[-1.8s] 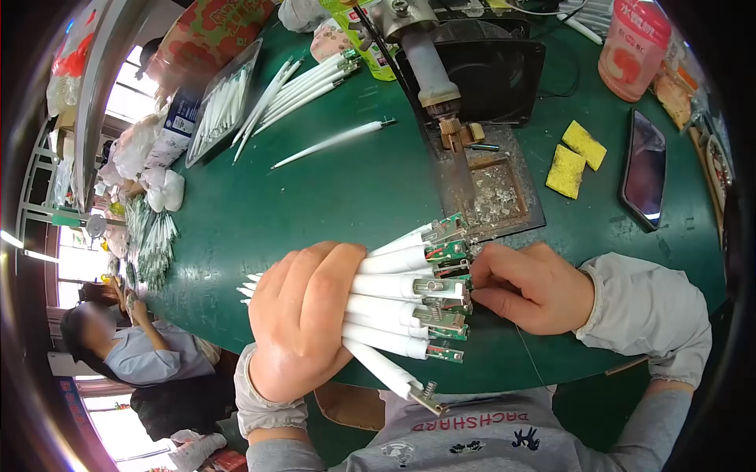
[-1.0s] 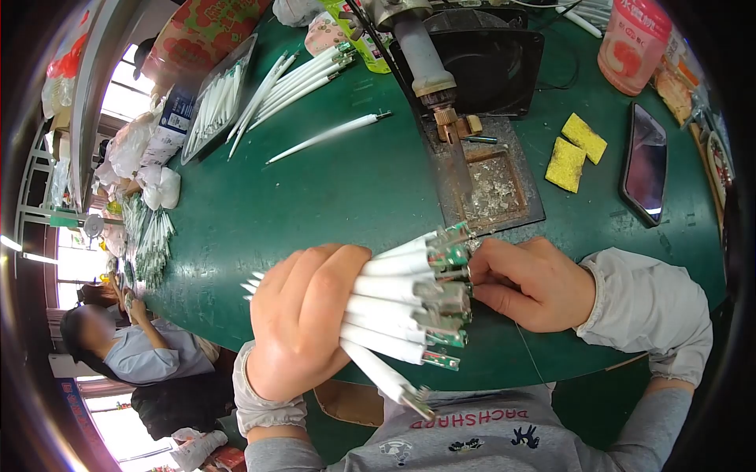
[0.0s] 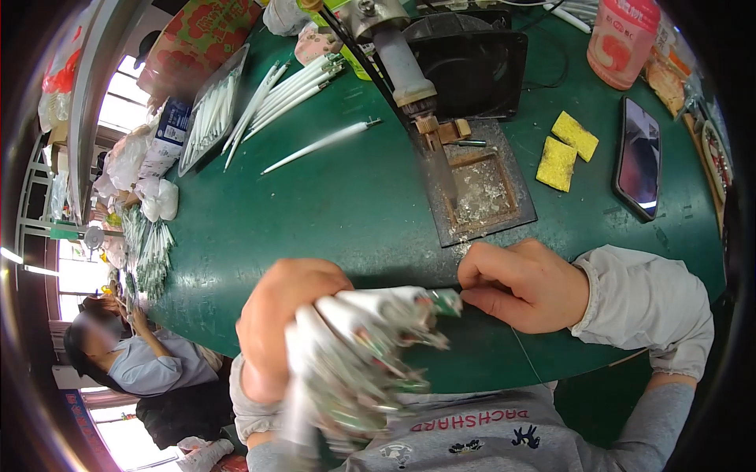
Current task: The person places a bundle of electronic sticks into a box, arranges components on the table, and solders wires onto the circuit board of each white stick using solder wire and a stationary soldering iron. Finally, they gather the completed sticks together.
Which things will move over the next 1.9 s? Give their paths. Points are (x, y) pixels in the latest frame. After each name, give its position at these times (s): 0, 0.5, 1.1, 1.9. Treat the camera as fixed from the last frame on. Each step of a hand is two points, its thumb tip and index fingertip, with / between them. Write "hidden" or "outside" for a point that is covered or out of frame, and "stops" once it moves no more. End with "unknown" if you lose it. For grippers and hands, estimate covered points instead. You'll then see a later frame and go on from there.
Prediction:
bundle of white electronic sticks: (343, 348) (308, 316) (326, 358) (310, 408)
thin solder wire: (517, 337) (511, 332) (511, 334) (499, 328)
left hand: (339, 311)/(323, 287) (340, 390)/(350, 341) (366, 374)/(338, 328) (318, 424)/(318, 410)
right hand: (473, 298)/(480, 287) (472, 298)/(477, 286) (470, 300)/(479, 288) (482, 269)/(485, 262)

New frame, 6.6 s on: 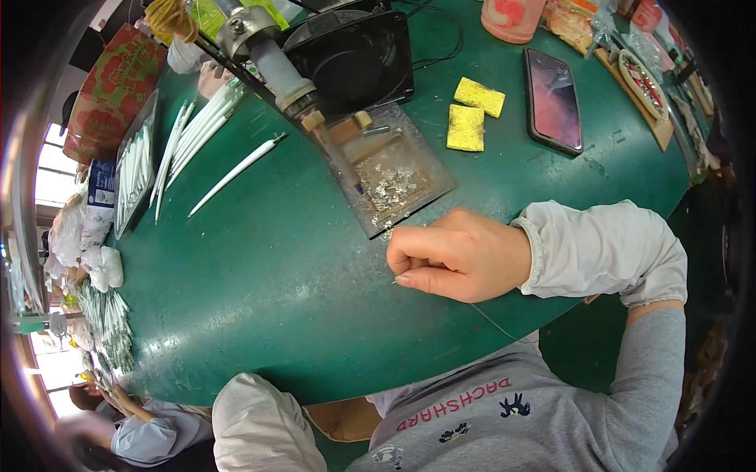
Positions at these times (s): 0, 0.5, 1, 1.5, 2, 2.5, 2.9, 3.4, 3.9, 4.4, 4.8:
pile of white electronic sticks: (204, 126) (204, 126) (204, 126) (204, 126) (204, 126) (204, 126) (208, 139) (217, 159) (244, 192) (238, 184) (238, 184)
small bunch of white sticks: (169, 153) (169, 153) (169, 153) (169, 153) (171, 136) (167, 132) hidden hidden hidden hidden hidden
white stick with circuit board: (235, 171) (235, 171) (235, 171) (235, 171) (235, 171) (235, 171) (235, 171) (235, 171) (257, 222) (272, 237) (321, 302)
thin solder wire: hidden hidden hidden hidden hidden hidden hidden hidden (458, 361) (457, 353) (459, 284)

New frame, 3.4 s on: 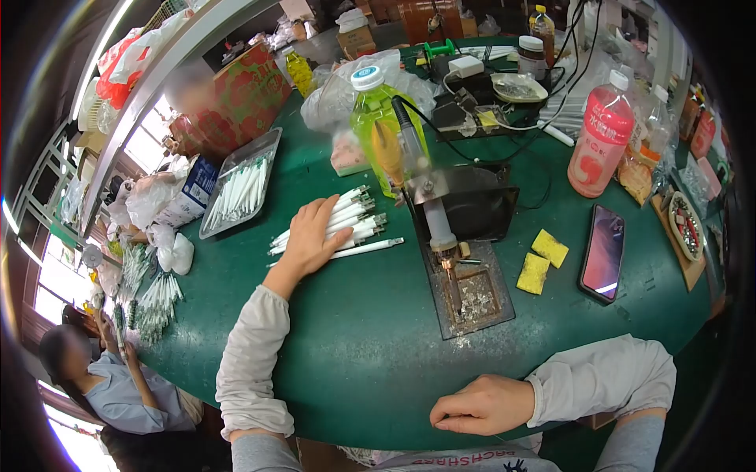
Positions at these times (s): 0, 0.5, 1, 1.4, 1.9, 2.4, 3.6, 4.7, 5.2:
pile of white electronic sticks: (328, 224) (348, 264) (344, 255) stops
white stick with circuit board: (343, 253) (358, 296) (366, 312) (395, 372) (424, 375) (426, 379) (424, 370) (404, 409) (402, 407)
thin solder wire: hidden (479, 434) (482, 427) (498, 382) (486, 371) (484, 372) (492, 369) hidden (505, 382)
yellow sponge: (533, 274) (533, 274) (533, 274) (533, 274) (533, 274) (533, 274) (533, 274) (504, 355) (463, 340)
left hand: (349, 231)/(336, 198) (384, 292)/(365, 247) (403, 304)/(395, 296) (422, 364)/(429, 351) (458, 368)/(459, 363) (454, 370)/(455, 365) (456, 359)/(454, 353) (458, 413)/(457, 406) (457, 413)/(454, 403)
right hand: (445, 427)/(440, 421) (458, 430)/(448, 425) (470, 433)/(475, 427) (478, 366)/(484, 356) (483, 359)/(478, 348) (479, 363)/(475, 350) (482, 349)/(478, 338) (535, 350)/(510, 338) (498, 342)/(472, 333)

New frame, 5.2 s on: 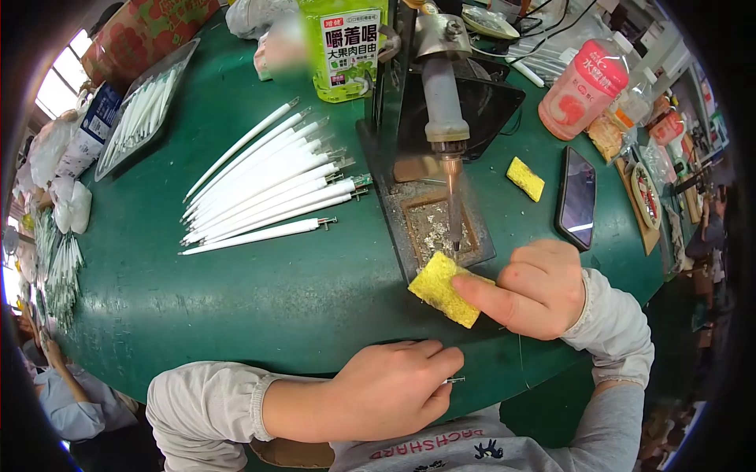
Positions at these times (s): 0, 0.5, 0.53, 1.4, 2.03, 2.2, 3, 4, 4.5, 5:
white stick with circuit board: (360, 381) (366, 382) (367, 382) (401, 309) (388, 296) (389, 288) (392, 284) (397, 310) (404, 309) (398, 303)
thin solder wire: (520, 345) (521, 325) (521, 326) (516, 314) (498, 315) (501, 306) (487, 300) (491, 327) (488, 317) (492, 321)
yellow sponge: (450, 289) (457, 249) (457, 250) (517, 218) stops
left hand: (443, 386)/(438, 374) (444, 388)/(440, 377) (444, 388)/(441, 378) (450, 302)/(444, 297) (433, 279)/(428, 275) (435, 269)/(430, 264) (438, 267)/(432, 260) (442, 302)/(442, 297) (441, 307)/(438, 294) (444, 294)/(442, 278)
right hand: (497, 291)/(471, 279) (481, 260)/(474, 241) (480, 261)/(473, 243) (513, 298)/(513, 276) (491, 289)/(495, 276) (488, 280)/(492, 269) (481, 261)/(478, 249) (477, 307)/(476, 290) (468, 295)/(470, 281) (471, 291)/(474, 282)

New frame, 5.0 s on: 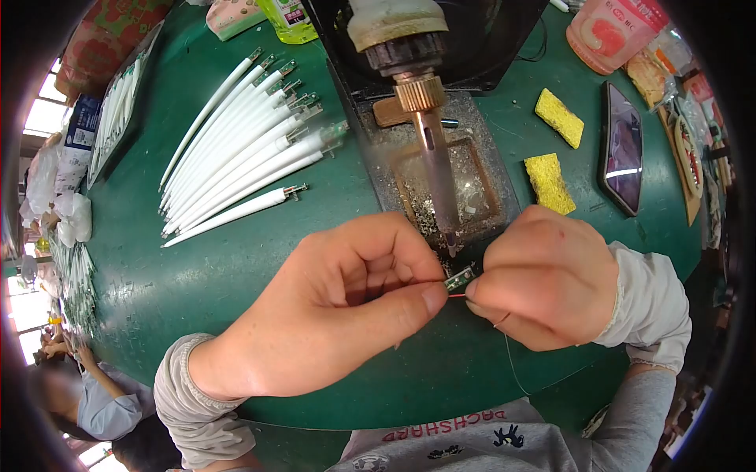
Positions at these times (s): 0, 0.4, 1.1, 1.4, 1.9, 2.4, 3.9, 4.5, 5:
white stick with circuit board: (372, 310) (375, 304) (371, 301) (363, 300) (355, 318) (349, 322) (380, 311) (366, 297) (367, 293)
thin solder wire: (507, 337) (507, 334) (500, 330) (498, 306) (496, 302) (501, 311) (504, 325) (521, 307) (503, 306)
left hand: (437, 301)/(437, 273) (441, 298)/(434, 260) (428, 288)/(427, 257) (427, 273)/(424, 248) (425, 262)/(429, 240) (416, 265)/(422, 242) (441, 305)/(434, 279) (430, 285)/(425, 263) (428, 270)/(417, 256)
right hand: (484, 284)/(483, 284) (481, 281)/(475, 273) (481, 275)/(470, 260) (494, 260)/(485, 227) (491, 252)/(482, 224) (491, 259)/(487, 240) (472, 280)/(478, 265) (500, 273)/(512, 245) (492, 268)/(502, 239)

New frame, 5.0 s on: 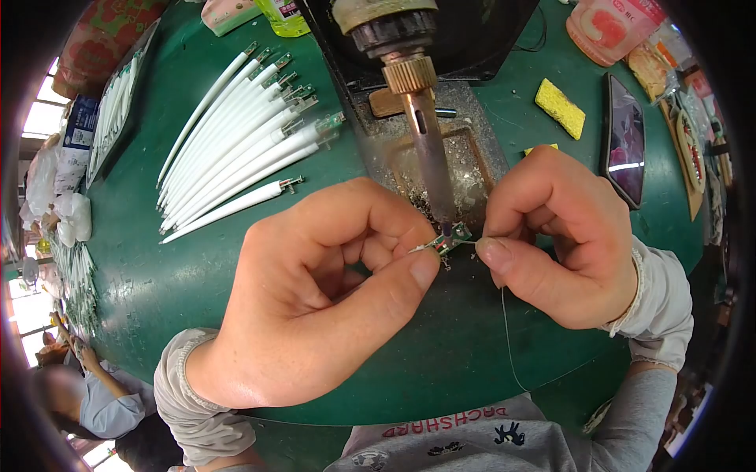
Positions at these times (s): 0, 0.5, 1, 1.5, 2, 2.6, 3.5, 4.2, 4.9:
white stick with circuit board: (360, 286) (357, 291) (364, 316) (357, 345) (370, 364) stops
white stick with circuit board: (230, 206) (230, 206) (230, 206) (230, 206) (219, 212) (380, 308) (369, 315) (367, 306) (371, 300)
thin solder wire: (503, 300) (501, 301) (519, 306) (520, 305) (514, 313) (483, 328) (502, 333) (507, 330) (506, 324)
left hand: (425, 262)/(414, 247) (425, 274)/(413, 259) (425, 308)/(425, 288) (447, 338)/(456, 322) (261, 214)/(262, 187) (421, 308)/(417, 284) (435, 298)/(428, 293) (428, 298)/(422, 279) (422, 294)/(419, 272)
right hand: (492, 260)/(502, 230) (499, 264)/(507, 231) (504, 247)/(509, 229) (493, 240)/(503, 229) (486, 266)/(499, 243) (479, 292)/(464, 264) (476, 289)/(476, 280) (490, 287)/(485, 268) (487, 285)/(472, 261)

